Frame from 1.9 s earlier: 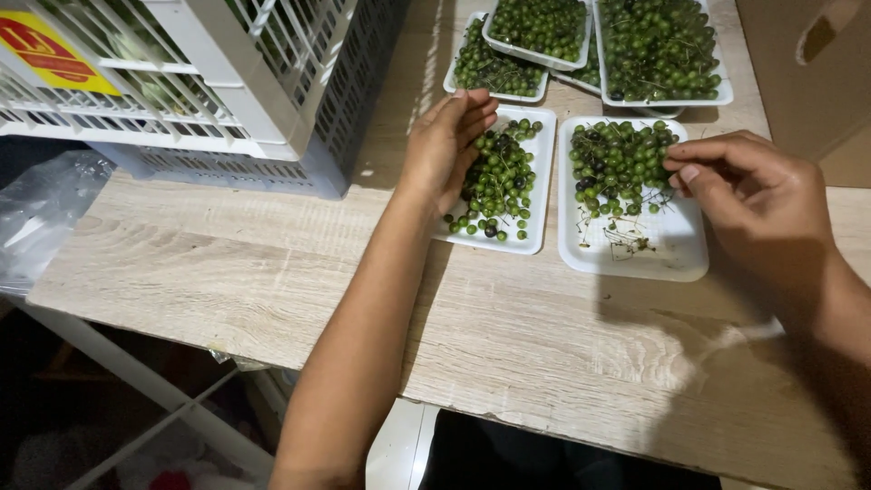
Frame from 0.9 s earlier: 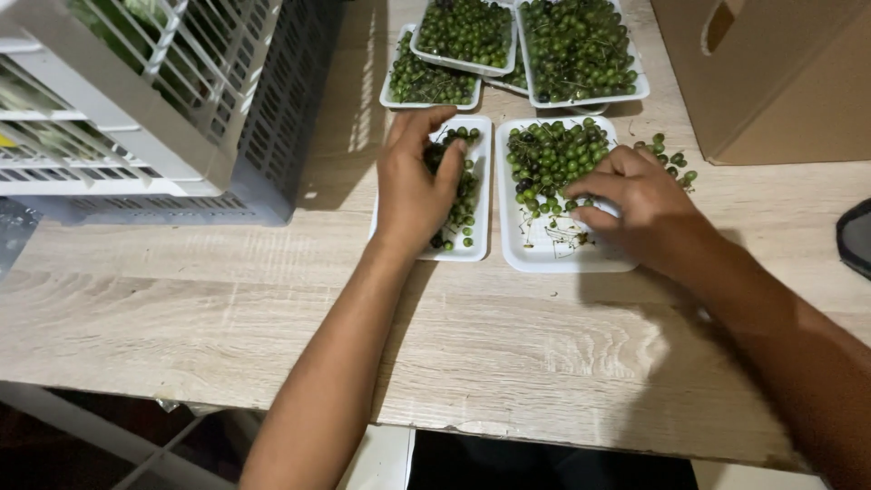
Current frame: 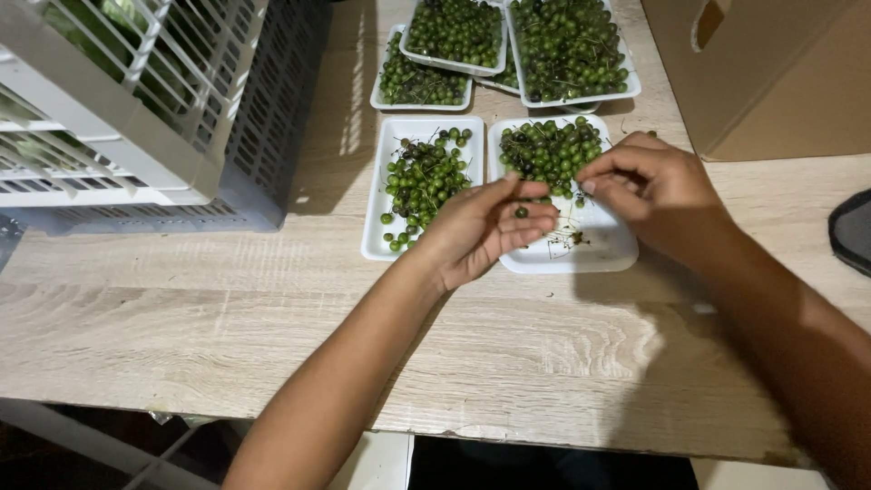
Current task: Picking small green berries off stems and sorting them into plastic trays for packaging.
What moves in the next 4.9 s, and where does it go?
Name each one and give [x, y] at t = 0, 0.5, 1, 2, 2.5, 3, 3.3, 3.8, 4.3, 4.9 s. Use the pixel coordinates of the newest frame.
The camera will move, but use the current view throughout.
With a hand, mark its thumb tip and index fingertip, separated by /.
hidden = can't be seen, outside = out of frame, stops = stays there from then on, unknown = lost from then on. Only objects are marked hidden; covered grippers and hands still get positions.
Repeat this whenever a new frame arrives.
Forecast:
small handful of green berries: [521, 212] [511, 204] [509, 204] [508, 203] [509, 203] [510, 205] [511, 206] [533, 217] [527, 208] [497, 186]
left hand: [515, 173]/[548, 189] [506, 168]/[536, 181] [505, 166]/[535, 180] [504, 166]/[534, 181] [507, 167]/[535, 183] [506, 169]/[536, 184] [510, 171]/[538, 186] [509, 166]/[553, 194] [504, 169]/[547, 189] [476, 155]/[514, 167]
right hand: [591, 192]/[581, 184] [612, 197]/[580, 196] [613, 206]/[584, 209] [600, 205]/[588, 204] [599, 227]/[591, 233] [600, 236]/[584, 209] [600, 235]/[595, 232] [582, 218]/[572, 205] [586, 194]/[571, 176] [590, 201]/[568, 195]

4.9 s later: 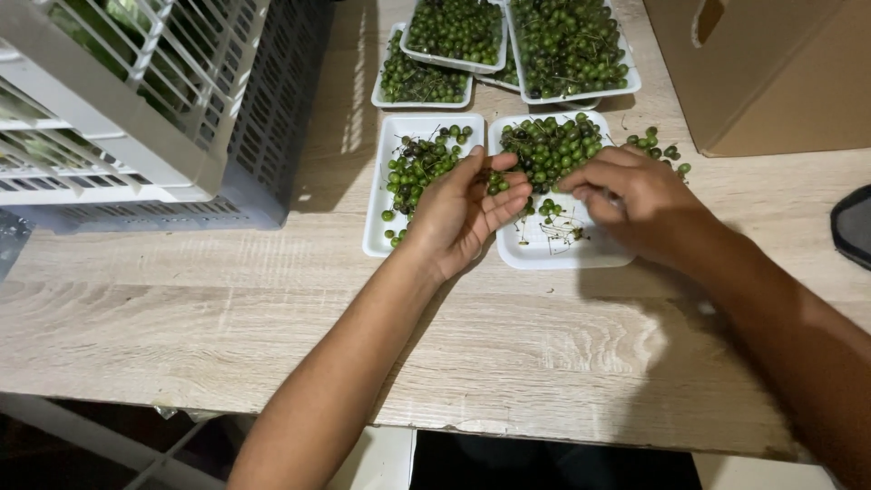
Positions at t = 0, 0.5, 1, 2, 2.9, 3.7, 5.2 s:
small handful of green berries: [497, 182] [497, 185] [498, 186] [536, 211] [521, 194] [514, 194] [514, 195]
left hand: [475, 152]/[514, 163] [478, 152]/[516, 162] [480, 153]/[518, 164] [515, 168]/[560, 194] [508, 162]/[540, 177] [499, 166]/[535, 176] [499, 166]/[535, 178]
right hand: [590, 197]/[568, 191] [578, 223]/[563, 208] [572, 229]/[559, 213] [559, 213]/[551, 199] [585, 226]/[579, 223] [564, 232]/[556, 225] [573, 216]/[552, 215]

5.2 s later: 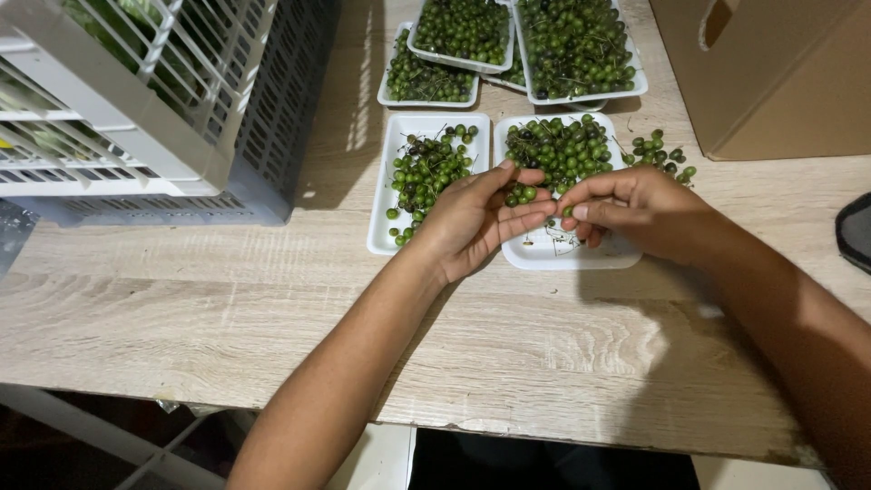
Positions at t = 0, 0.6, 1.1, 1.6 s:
small handful of green berries: [520, 195] [539, 212] [510, 191] [412, 150]
left hand: [506, 166]/[542, 178] [522, 180]/[557, 200] [510, 166]/[539, 169] [396, 112]/[423, 107]
right hand: [579, 217]/[557, 216] [566, 212]/[556, 207] [581, 199]/[581, 196] [580, 219]/[548, 208]

